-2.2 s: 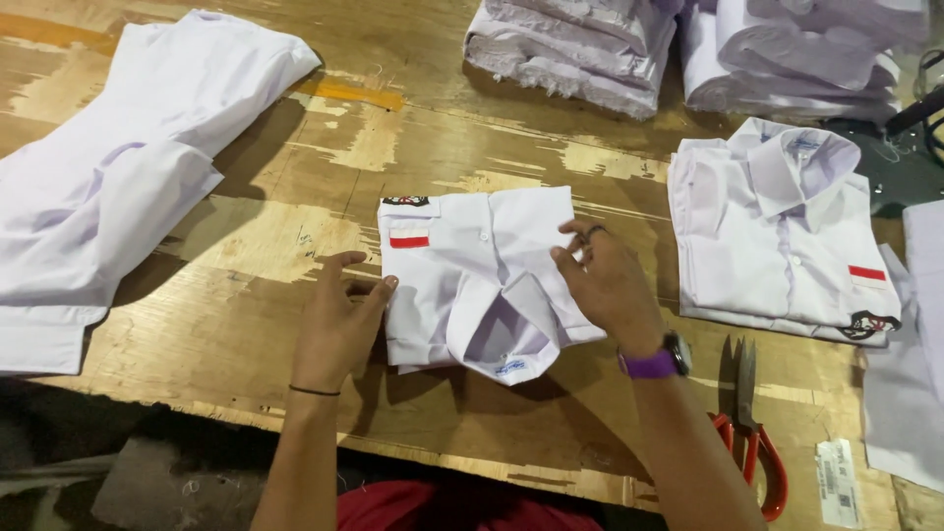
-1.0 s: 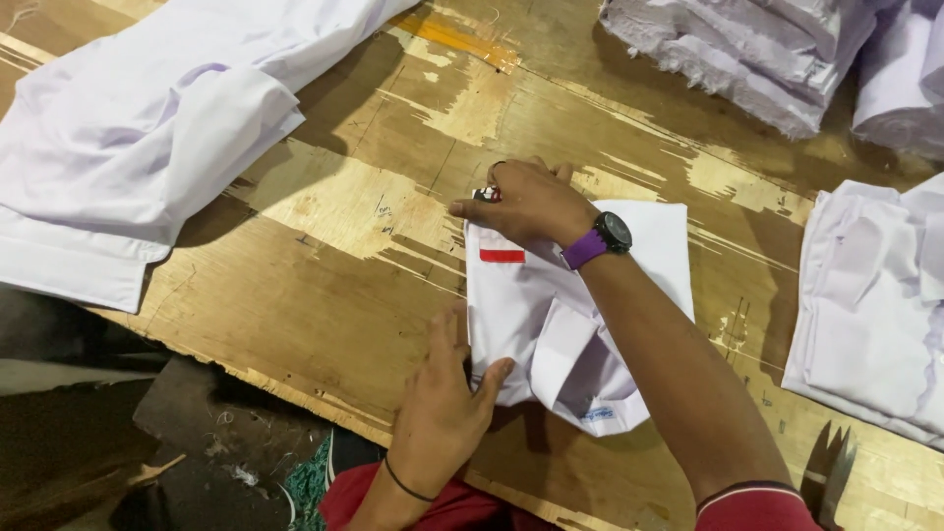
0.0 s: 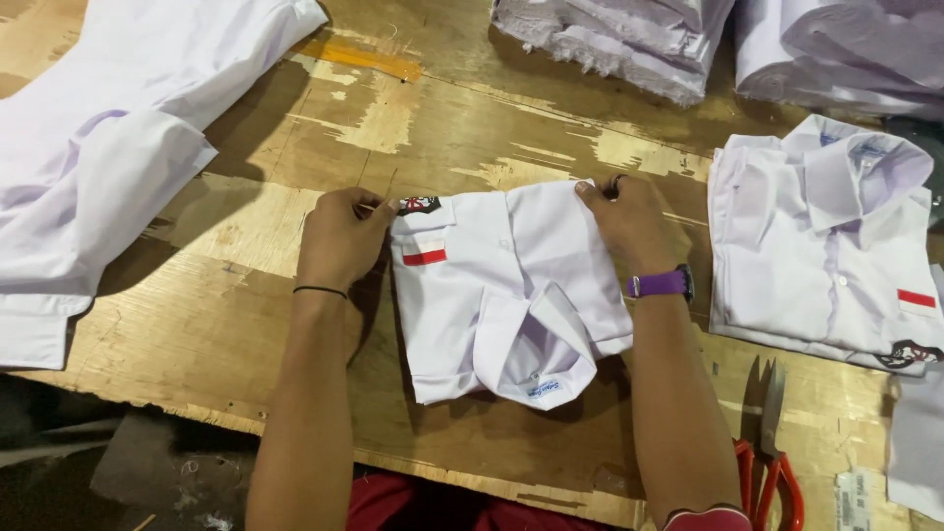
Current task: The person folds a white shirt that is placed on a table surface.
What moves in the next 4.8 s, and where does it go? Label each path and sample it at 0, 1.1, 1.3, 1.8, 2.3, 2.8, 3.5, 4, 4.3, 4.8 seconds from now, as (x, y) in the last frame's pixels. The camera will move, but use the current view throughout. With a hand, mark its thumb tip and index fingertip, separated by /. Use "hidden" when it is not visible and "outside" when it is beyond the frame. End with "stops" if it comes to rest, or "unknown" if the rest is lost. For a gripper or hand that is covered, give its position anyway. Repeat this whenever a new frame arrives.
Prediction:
folded white shirt with red flag patch: (510, 289) (508, 280) (510, 279) (507, 269) (500, 267) (498, 281) (506, 295) (502, 307) (500, 301) (490, 296)
left hand: (391, 211)/(386, 206) (396, 191)/(398, 173) (397, 197)/(404, 173) (415, 235)/(403, 179) (410, 238)/(393, 163) (395, 211)/(387, 185) (421, 386)/(374, 315) (343, 273)/(361, 225) (348, 257)/(375, 235) (345, 258)/(363, 240)
right hand: (579, 190)/(588, 209) (574, 173)/(575, 164) (573, 176)/(581, 159) (573, 180)/(582, 160) (578, 205)/(596, 176) (597, 256)/(615, 230) (620, 305)/(628, 310) (451, 428)/(463, 409) (418, 412)/(425, 404) (451, 425)/(439, 404)

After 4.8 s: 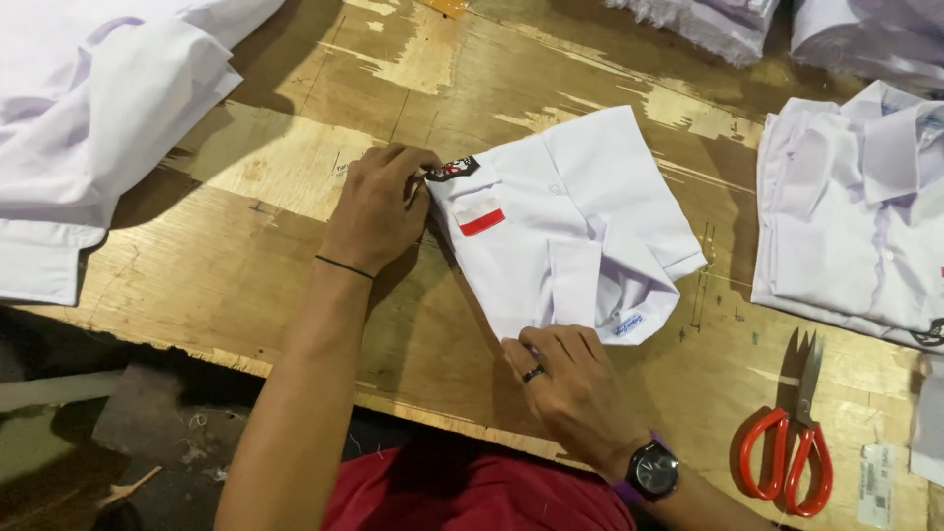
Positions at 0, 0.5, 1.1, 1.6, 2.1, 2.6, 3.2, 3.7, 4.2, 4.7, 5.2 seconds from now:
folded white shirt with red flag patch: (563, 230) (570, 240) (564, 259) (560, 257) (550, 263) (574, 280) (580, 286) (574, 286) (570, 291) (578, 294) (585, 323)
left hand: (412, 185)/(433, 167) (416, 219)/(441, 193) (497, 229)/(458, 234) (496, 207)/(450, 221) (468, 214)/(447, 223) (472, 247)/(455, 260) (471, 195)/(458, 194) (461, 192)/(450, 190) (588, 203)/(609, 181) (581, 176)/(564, 171) (490, 260)/(466, 265)
right hand: (519, 355)/(511, 332) (555, 391)/(561, 351) (673, 253)/(675, 264) (653, 244)/(659, 233) (665, 245)/(650, 232) (632, 248)/(638, 257) (653, 211)/(663, 215) (634, 174)/(644, 180) (658, 219)/(647, 213) (694, 224)/(674, 202) (691, 351)/(714, 330)

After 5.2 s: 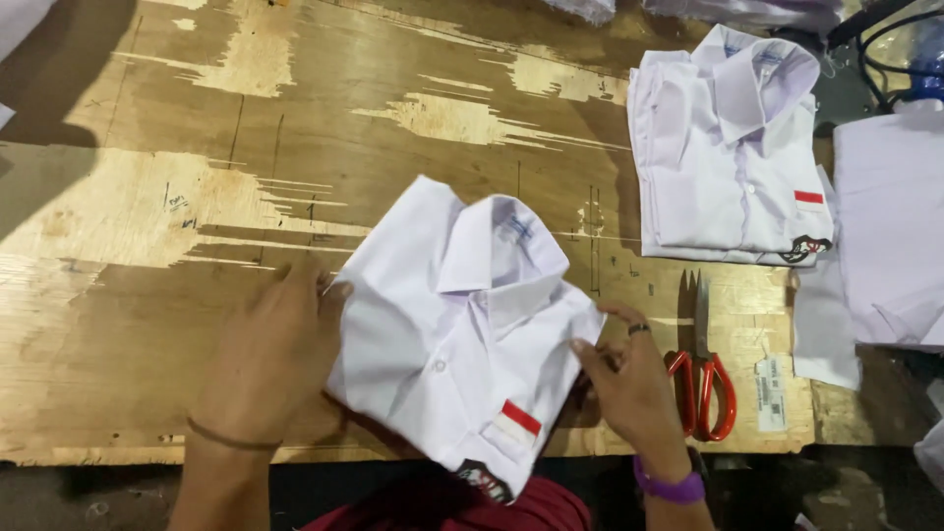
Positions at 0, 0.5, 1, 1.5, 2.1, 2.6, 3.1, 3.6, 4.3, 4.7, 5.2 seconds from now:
folded white shirt with red flag patch: (466, 333) (451, 336) (454, 329) (458, 335) (453, 328) (455, 324) (458, 319) (469, 311) (460, 322) stops
left hand: (345, 293)/(321, 303) (339, 251)/(314, 242) (332, 234)/(312, 217) (483, 431)/(473, 378) (365, 235)/(358, 221) (352, 215)/(349, 225) (351, 209)/(341, 219) (368, 246)/(321, 226) (501, 493)/(507, 407) (481, 425)/(459, 362) (478, 431)/(431, 354)
right hand: (574, 338)/(596, 309) (552, 230)/(564, 224) (568, 218)/(574, 214) (429, 289)/(451, 268) (442, 277)/(457, 279) (439, 275)/(453, 274) (555, 223)/(567, 224) (585, 216)/(599, 209) (447, 290)/(458, 263) (479, 400)/(451, 344) (454, 390)/(450, 326)

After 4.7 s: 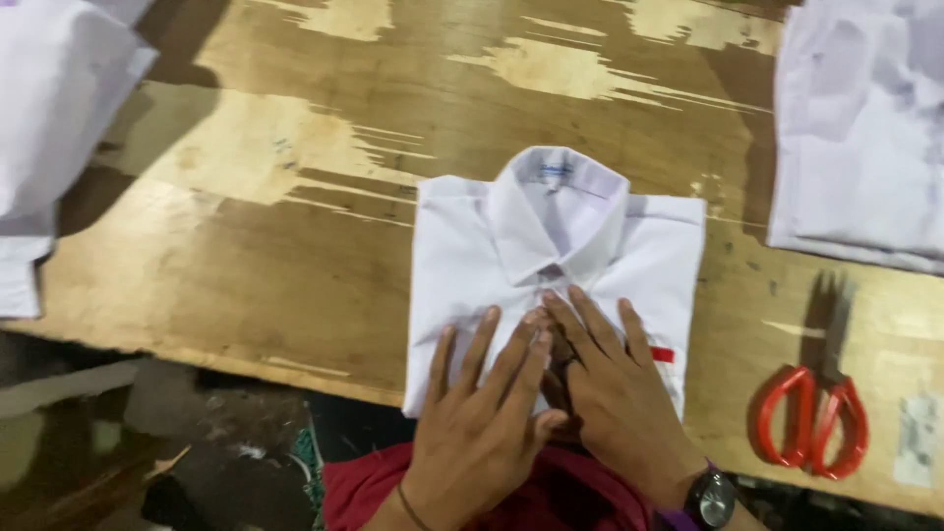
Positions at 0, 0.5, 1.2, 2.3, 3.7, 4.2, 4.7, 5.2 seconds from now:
folded white shirt with red flag patch: (553, 302) (551, 303) (549, 295) (555, 290) (561, 315) (569, 317) (561, 318) (565, 331)
left hand: (560, 412)/(545, 342) (555, 416)/(516, 328) (585, 382)/(576, 317) (591, 408)/(568, 312) (456, 356)/(427, 302) (489, 402)/(463, 299) (619, 475)/(589, 360) (428, 339)/(382, 257)
right hand: (559, 384)/(538, 320) (534, 368)/(539, 301) (602, 376)/(608, 316) (560, 253)/(571, 212) (675, 335)/(712, 287) (673, 338)/(669, 305) (608, 347)/(613, 307) (628, 301)/(648, 217)

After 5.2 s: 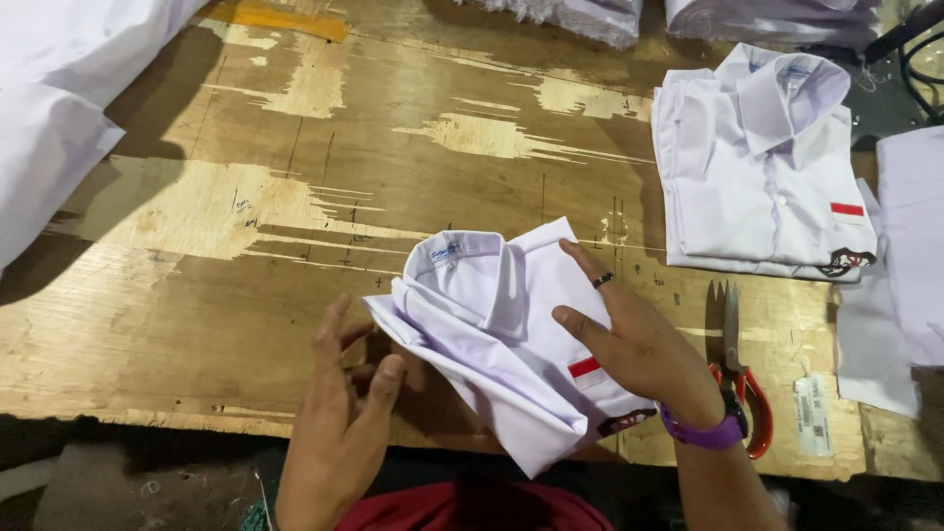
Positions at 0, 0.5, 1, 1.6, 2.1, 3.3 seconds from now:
folded white shirt with red flag patch: (513, 347) (502, 361) (485, 362) (487, 362) (501, 361) (505, 381)
left hand: (393, 358)/(346, 295) (417, 324)/(391, 281) (434, 356)/(408, 305) (491, 318)/(477, 318) (518, 334)/(486, 308) (376, 348)/(340, 298)
right hand: (560, 311)/(567, 244) outside/(482, 427) (525, 419)/(518, 375) (490, 422)/(488, 364) (563, 395)/(554, 348) (598, 315)/(598, 313)

